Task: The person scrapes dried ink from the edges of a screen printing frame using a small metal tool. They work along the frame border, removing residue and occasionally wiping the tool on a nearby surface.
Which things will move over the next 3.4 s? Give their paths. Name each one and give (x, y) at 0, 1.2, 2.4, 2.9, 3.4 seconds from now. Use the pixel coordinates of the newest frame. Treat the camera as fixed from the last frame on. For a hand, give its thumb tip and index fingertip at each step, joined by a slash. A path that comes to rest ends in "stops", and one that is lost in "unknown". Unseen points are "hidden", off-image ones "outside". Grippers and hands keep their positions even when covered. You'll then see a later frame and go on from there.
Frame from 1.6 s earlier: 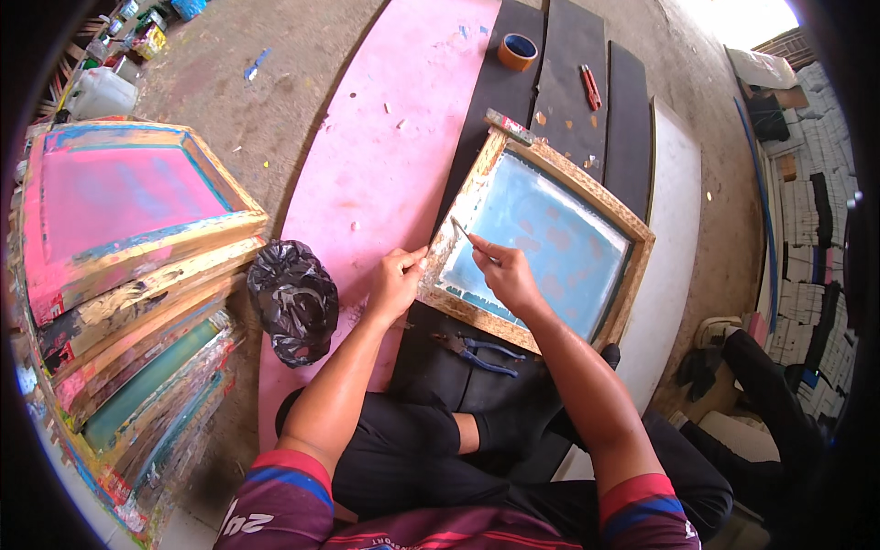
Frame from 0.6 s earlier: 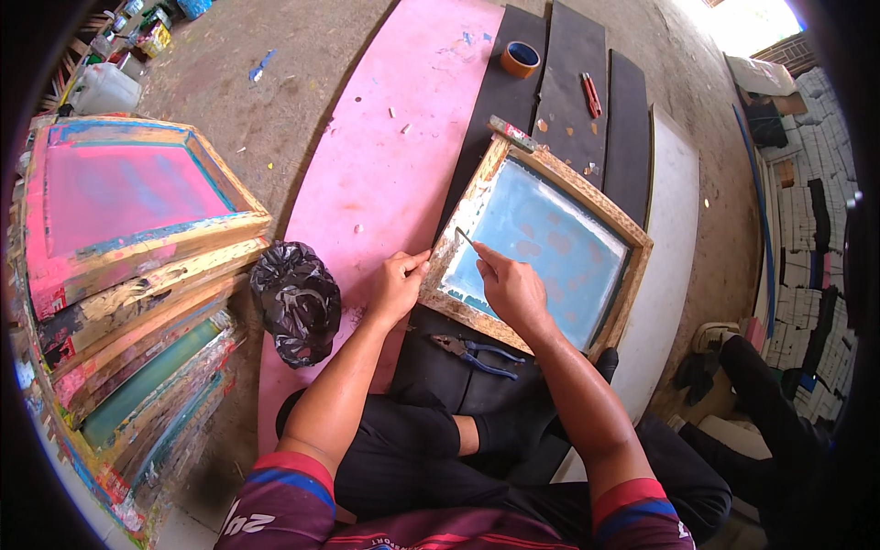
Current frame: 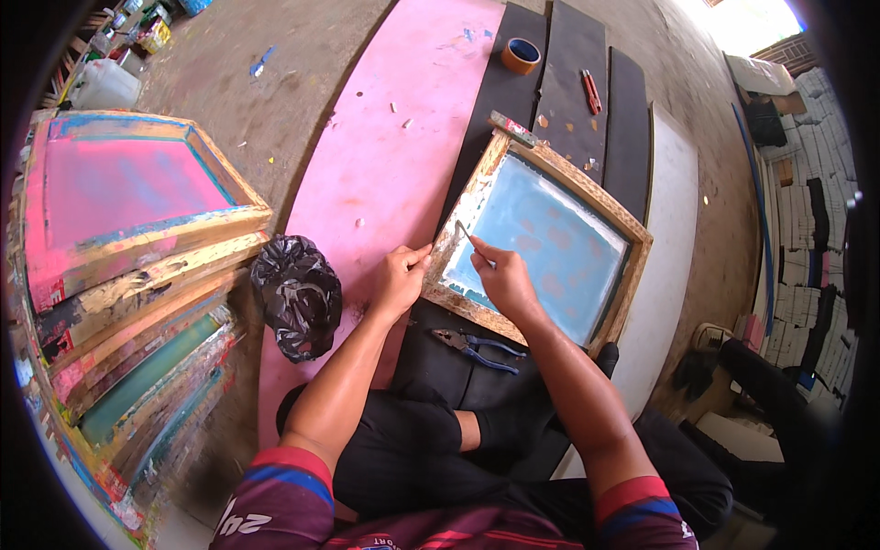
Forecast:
right hand: (475, 257)/(472, 239) (483, 251)/(479, 234) (475, 249)/(476, 233) (473, 237)/(471, 220) (482, 253)/(478, 234)

